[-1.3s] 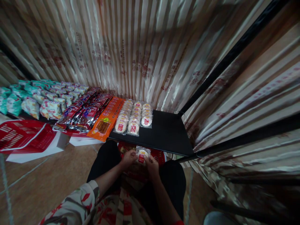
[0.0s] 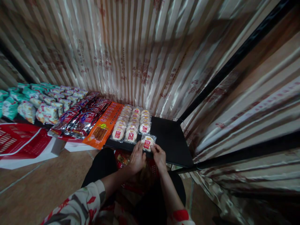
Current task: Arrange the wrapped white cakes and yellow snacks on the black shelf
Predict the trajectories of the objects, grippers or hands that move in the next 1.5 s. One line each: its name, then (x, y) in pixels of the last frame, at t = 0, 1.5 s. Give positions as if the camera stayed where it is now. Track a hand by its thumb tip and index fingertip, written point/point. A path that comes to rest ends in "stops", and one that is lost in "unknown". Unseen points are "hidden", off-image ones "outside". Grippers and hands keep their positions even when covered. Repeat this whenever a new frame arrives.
wrapped white cake with red label: (148, 143) (145, 133)
left hand: (144, 154)/(143, 143) (145, 147)/(143, 138)
right hand: (152, 145)/(151, 144) (149, 135)/(149, 135)

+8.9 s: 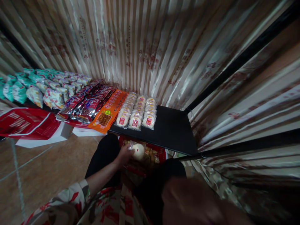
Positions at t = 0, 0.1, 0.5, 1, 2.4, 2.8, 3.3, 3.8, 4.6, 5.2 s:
wrapped white cake with red label: (137, 151) (137, 150) (137, 151) (136, 148) (148, 144) (152, 131) (149, 127) stops
left hand: (135, 150)/(136, 147) (135, 148)/(135, 145) (135, 148)/(135, 146) (129, 147)/(133, 139) (140, 149)/(145, 139) (144, 144)/(150, 137) (145, 140)/(148, 134) (145, 139)/(147, 133) (130, 153)/(129, 154) (138, 153)/(137, 153)

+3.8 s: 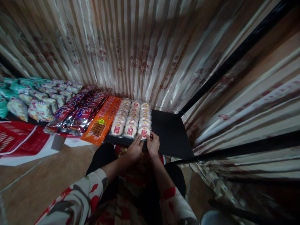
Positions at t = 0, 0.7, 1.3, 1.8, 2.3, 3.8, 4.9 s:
wrapped white cake with red label: hidden hidden hidden hidden hidden (136, 164) (131, 157)
left hand: (141, 148)/(143, 141) (126, 162)/(126, 163) (135, 161)/(134, 160) (129, 164)/(132, 159) (134, 165)/(138, 165) (131, 165)/(132, 159) (128, 160)/(126, 152)
right hand: (149, 135)/(150, 132) (134, 171)/(131, 169) (130, 172)/(127, 170) (136, 166)/(133, 162) (137, 167)/(135, 160) (139, 167)/(138, 165) (135, 162)/(137, 156)

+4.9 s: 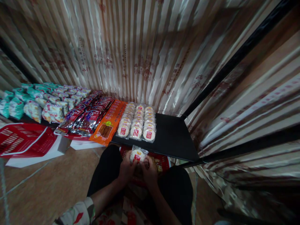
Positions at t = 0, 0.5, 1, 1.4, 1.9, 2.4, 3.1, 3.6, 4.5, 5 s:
wrapped white cake with red label: (137, 157) (135, 144) (136, 138) (136, 138) (136, 136) (135, 134) (137, 130) stops
left hand: (135, 160)/(133, 152) (134, 147)/(131, 140) (133, 144)/(132, 135) (134, 145)/(137, 139) (137, 142)/(136, 138) (137, 140)/(137, 136) (138, 136)/(137, 132) (137, 138)/(138, 133) (130, 162)/(130, 162) unknown
right hand: (142, 162)/(143, 157) (139, 147)/(141, 144) (139, 140)/(140, 138) (140, 139)/(141, 136) (143, 138)/(144, 133) (149, 135)/(150, 129) (149, 135)/(150, 129) (148, 135)/(150, 129) (137, 169)/(135, 168) (140, 170)/(136, 170)

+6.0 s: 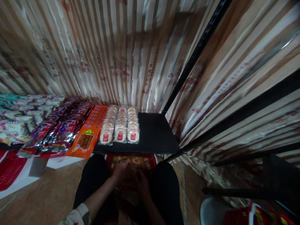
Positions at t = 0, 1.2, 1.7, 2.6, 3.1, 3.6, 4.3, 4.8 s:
wrapped white cake with red label: hidden (133, 166) (136, 164) (127, 164) (125, 160) (126, 162) (126, 162) (129, 164)
left hand: (129, 164)/(132, 167) (130, 164)/(130, 164) (132, 162)/(132, 160) (122, 163)/(122, 159) (118, 160)/(119, 156) (118, 166)/(120, 160) (120, 164)/(122, 157) (124, 171)/(123, 164)
right hand: (134, 174)/(134, 172) (139, 168)/(137, 166) (142, 166)/(140, 163) (132, 166)/(131, 163) (129, 163)/(129, 159) (130, 164)/(130, 160) (130, 164)/(131, 163) (123, 174)/(122, 171)

